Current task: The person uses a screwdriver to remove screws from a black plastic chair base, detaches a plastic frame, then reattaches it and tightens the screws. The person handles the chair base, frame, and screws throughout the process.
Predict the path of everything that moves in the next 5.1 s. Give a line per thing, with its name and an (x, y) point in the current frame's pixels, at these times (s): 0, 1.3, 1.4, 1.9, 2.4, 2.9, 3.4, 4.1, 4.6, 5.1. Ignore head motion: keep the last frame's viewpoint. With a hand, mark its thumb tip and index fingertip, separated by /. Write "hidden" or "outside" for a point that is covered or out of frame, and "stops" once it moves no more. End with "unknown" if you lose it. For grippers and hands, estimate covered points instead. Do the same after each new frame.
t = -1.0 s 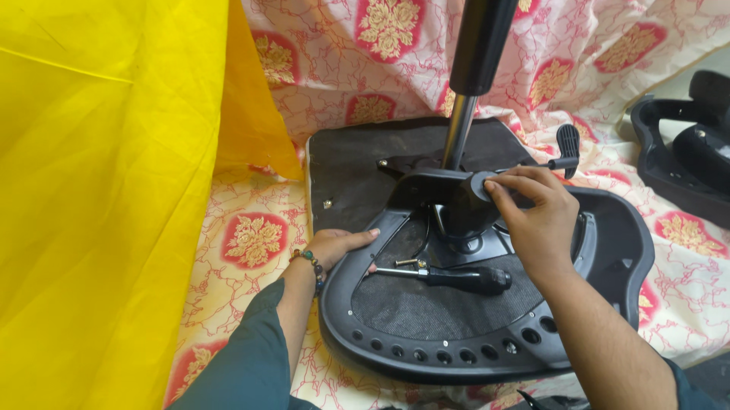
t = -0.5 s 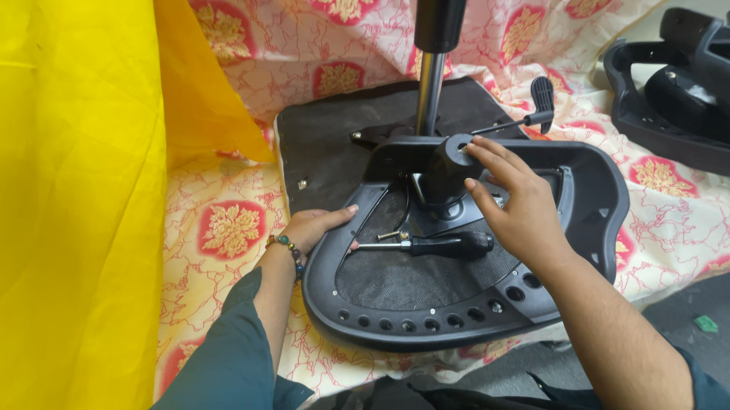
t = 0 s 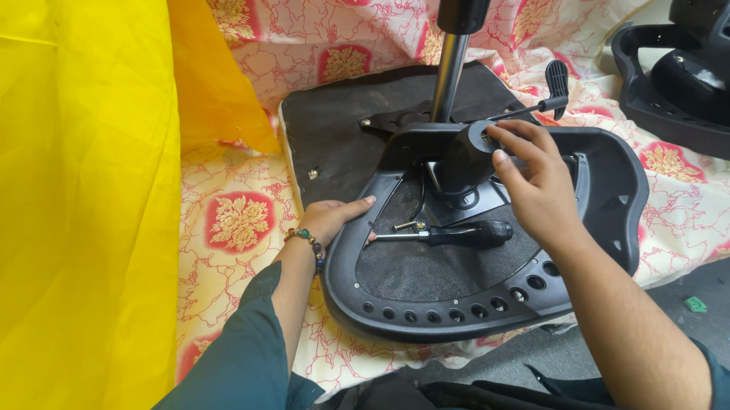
black-handled screwdriver: (449, 236) (461, 206) (461, 195) (419, 181) (378, 179) (344, 181) (343, 179) (358, 182) (330, 181) (315, 177)
black plastic chair base: (484, 233) (469, 211) (470, 210) (476, 210) (478, 213) (474, 215) (470, 215) (470, 219) stops
left hand: (370, 200)/(364, 217) (291, 193)/(334, 191) (301, 195)/(335, 193) (343, 226)/(351, 234) (349, 226)/(350, 240) (341, 228)/(341, 240) stops
right hand: (495, 157)/(489, 130) (492, 199)/(492, 187) (489, 180)/(489, 170) (442, 159)/(448, 129) (394, 150)/(412, 124) (357, 155)/(386, 109) (352, 153)/(391, 106) (377, 158)/(421, 100) (340, 139)/(350, 114) (344, 116)/(335, 103)

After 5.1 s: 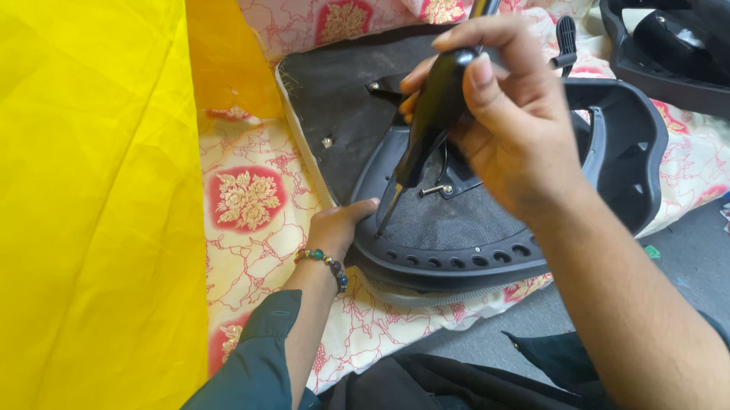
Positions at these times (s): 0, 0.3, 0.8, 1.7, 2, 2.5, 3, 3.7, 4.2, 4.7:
black-handled screwdriver: (427, 131) (419, 128) (418, 139) (422, 138) (423, 134) (418, 137) (423, 134) (419, 126) (412, 123) (461, 119)
right hand: (479, 59)/(451, 47) (491, 47)/(424, 59) (504, 42)/(421, 106) (509, 80)/(420, 116) (494, 83)/(420, 107) (487, 91)/(407, 116) (504, 87)/(408, 118) (473, 94)/(394, 114) (451, 105)/(386, 123) (484, 101)/(438, 116)

